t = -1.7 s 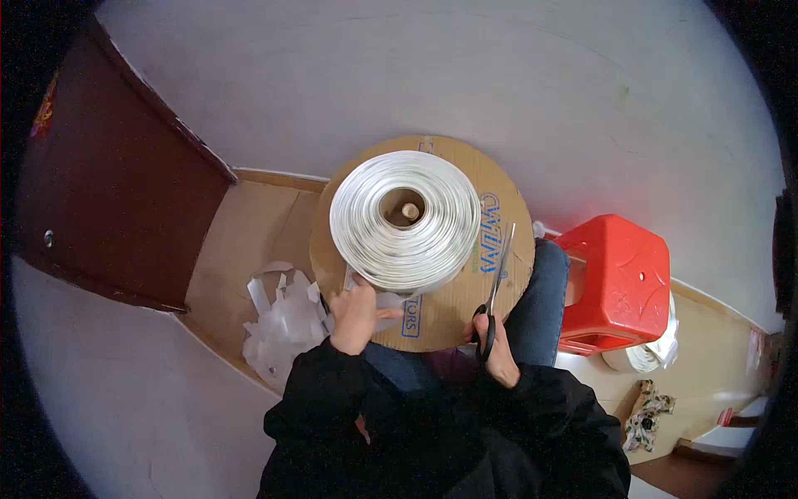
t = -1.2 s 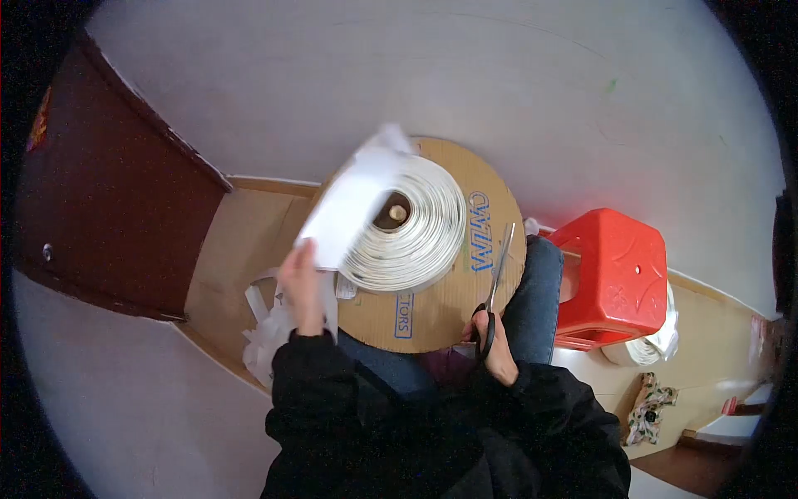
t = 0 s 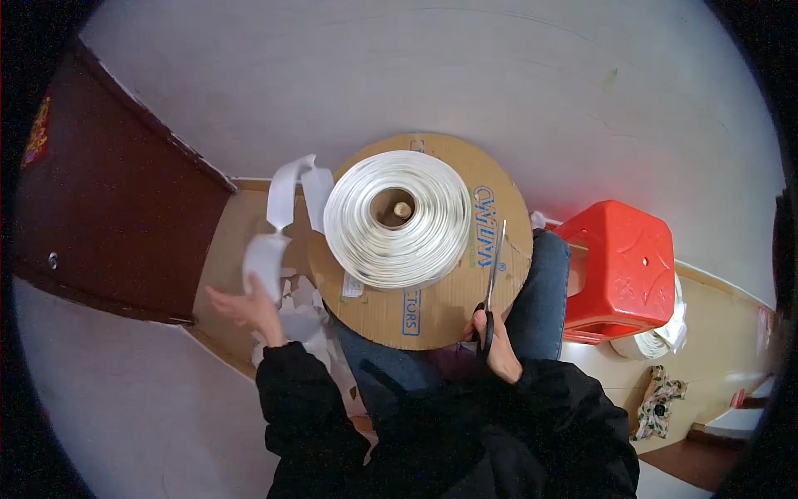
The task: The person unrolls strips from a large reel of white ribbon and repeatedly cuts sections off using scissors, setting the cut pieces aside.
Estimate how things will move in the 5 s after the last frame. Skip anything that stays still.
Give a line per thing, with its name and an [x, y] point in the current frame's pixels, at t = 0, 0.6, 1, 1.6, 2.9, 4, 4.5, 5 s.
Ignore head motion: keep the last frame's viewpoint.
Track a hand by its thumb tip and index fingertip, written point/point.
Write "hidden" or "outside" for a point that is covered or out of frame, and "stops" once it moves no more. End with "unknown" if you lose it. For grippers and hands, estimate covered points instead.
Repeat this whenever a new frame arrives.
black-handled scissors: [489, 301] [479, 302] [474, 305] [436, 344] [422, 334] [454, 321] [560, 308] [519, 302]
loose length of white ribbon: [268, 243] [308, 285] [313, 314] [409, 256] [419, 267] [491, 284] [508, 244] [273, 279]
cut white ribbon piece: hidden hidden hidden hidden hidden [311, 297] [310, 367] hidden
left hand: [258, 270]/[229, 272] [298, 293]/[301, 291] [285, 329]/[287, 330] [372, 256]/[371, 270] [379, 276]/[379, 280] [413, 272]/[395, 241] [475, 270]/[468, 269] [338, 280]/[308, 266]
right hand: [481, 311]/[474, 325] [467, 320]/[468, 328] [461, 324]/[461, 330] [436, 368]/[438, 372] [420, 355]/[428, 366] [441, 349]/[437, 349] [545, 327]/[516, 311] [502, 322]/[486, 317]

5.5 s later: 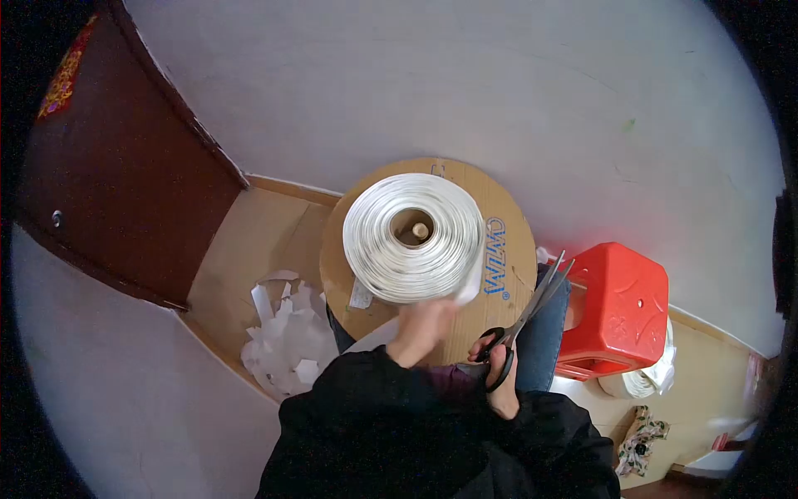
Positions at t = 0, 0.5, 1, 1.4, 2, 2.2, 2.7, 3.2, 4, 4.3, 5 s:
black-handled scissors: [520, 324] [507, 327] [513, 328] [504, 329] [491, 330] [493, 330] [498, 328] [525, 302] [602, 219] [457, 341] [421, 343]
loose length of white ribbon: [449, 303] [314, 274] [391, 210] [273, 258] [313, 310] [313, 315] [394, 323] [452, 313] [409, 270] [422, 266] [420, 269]
left hand: [442, 307]/[428, 308] [321, 278]/[284, 256] [366, 254]/[365, 252] [332, 285]/[317, 243] [281, 312]/[281, 308] [276, 323]/[278, 319] [361, 332]/[360, 325] [391, 387]/[412, 386] [353, 298]/[356, 302] [370, 287]/[373, 292] [371, 291]/[374, 294]

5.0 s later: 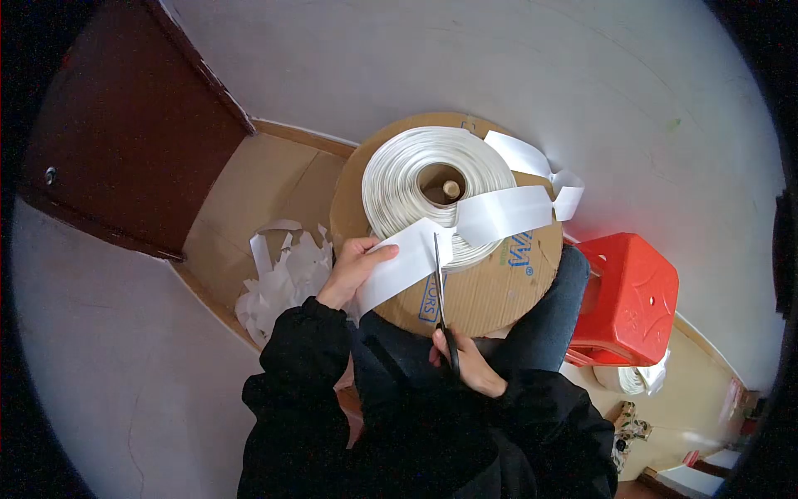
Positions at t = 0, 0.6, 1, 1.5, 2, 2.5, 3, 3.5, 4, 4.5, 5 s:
black-handled scissors: [443, 314] [442, 313] [441, 304] [437, 302] [434, 299] [435, 294] [569, 317] [547, 312] [548, 308] stops
loose length of white ribbon: [451, 233] [449, 231] [449, 231] [446, 231] [446, 231] [497, 216] [538, 219] [229, 137] [327, 209] [399, 270] [245, 210]
cut white ribbon piece: hidden hidden hidden hidden hidden [371, 258] [329, 341] hidden hidden hidden hidden
left hand: [392, 251]/[394, 255] [389, 252]/[391, 255] [390, 254]/[390, 256] [386, 254]/[388, 255] [385, 255]/[388, 256] [363, 247]/[358, 246] [523, 227]/[529, 208] [178, 212]/[186, 195] [411, 265]/[363, 224] [435, 299]/[424, 291] [219, 216]/[211, 219]
right hand: [435, 333]/[435, 345] [437, 331]/[438, 346] [436, 325]/[438, 339] [434, 324]/[434, 338] [432, 318]/[429, 337] [432, 317]/[430, 327] [539, 352]/[520, 330] [531, 334]/[517, 324] [532, 328]/[516, 324] [524, 326]/[512, 325] [526, 323]/[512, 323]

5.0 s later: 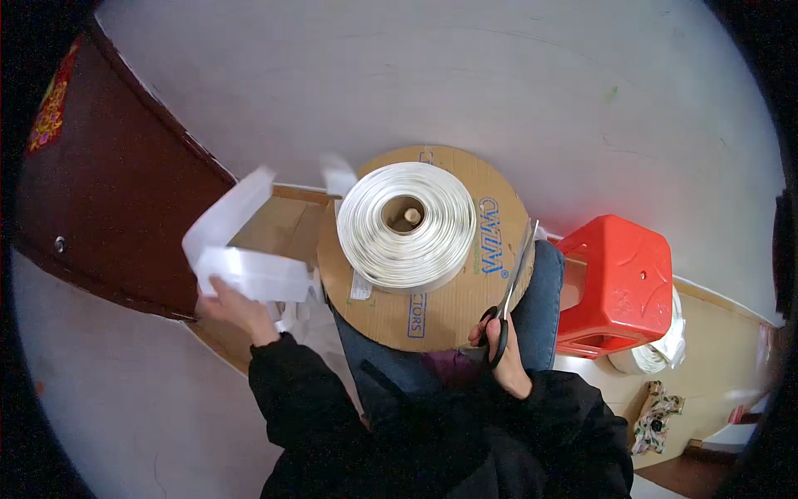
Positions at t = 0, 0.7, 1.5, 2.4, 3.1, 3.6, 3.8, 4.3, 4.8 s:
black-handled scissors: [506, 301] [507, 300] [464, 338] [445, 347] [431, 332] [429, 328] [429, 326] [448, 317] [518, 300]
loose length of white ribbon: [237, 262] [379, 313] [400, 303] [396, 292] [393, 293] [392, 293] [392, 294] [456, 288] [457, 198]
left hand: [216, 268]/[211, 272] [436, 296]/[430, 294] [390, 291]/[389, 296] [376, 284]/[378, 290] [374, 288]/[377, 292] unknown
right hand: [489, 320]/[481, 325] [495, 314]/[485, 323] [462, 361]/[455, 373] [441, 369]/[445, 377] [427, 353]/[437, 364] unknown

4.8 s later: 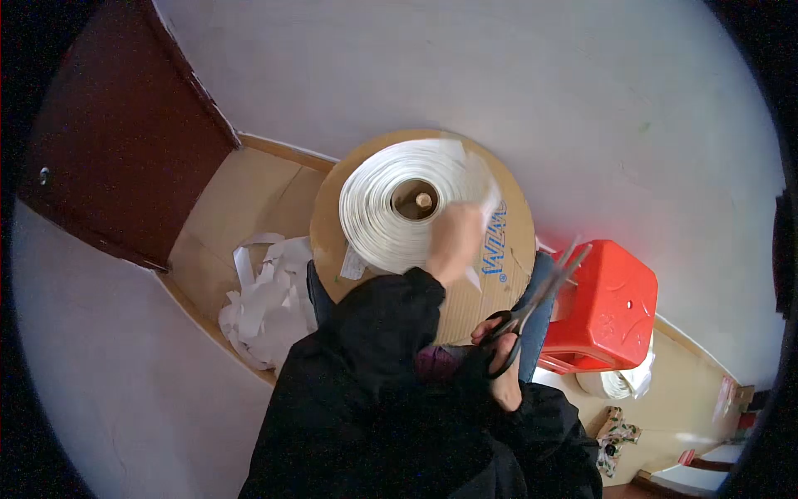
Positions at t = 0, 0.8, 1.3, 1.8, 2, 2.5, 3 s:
black-handled scissors: [526, 309] [507, 306] [495, 309] [503, 305] [495, 306] [499, 308] [486, 310]
loose length of white ribbon: [478, 193] [455, 279] [261, 243] [365, 181] [265, 186] [348, 261] [325, 272]
left hand: [467, 222]/[464, 217] [450, 281]/[439, 279] [332, 236]/[297, 218] [346, 212]/[347, 213] [278, 205]/[253, 203] [341, 267]/[335, 255] [280, 263]/[285, 264]
right hand: [506, 331]/[489, 325] [486, 325]/[476, 323] [478, 326]/[470, 326] [483, 324]/[474, 326] [477, 325]/[469, 327] [481, 324]/[471, 328] [472, 331]/[462, 335]

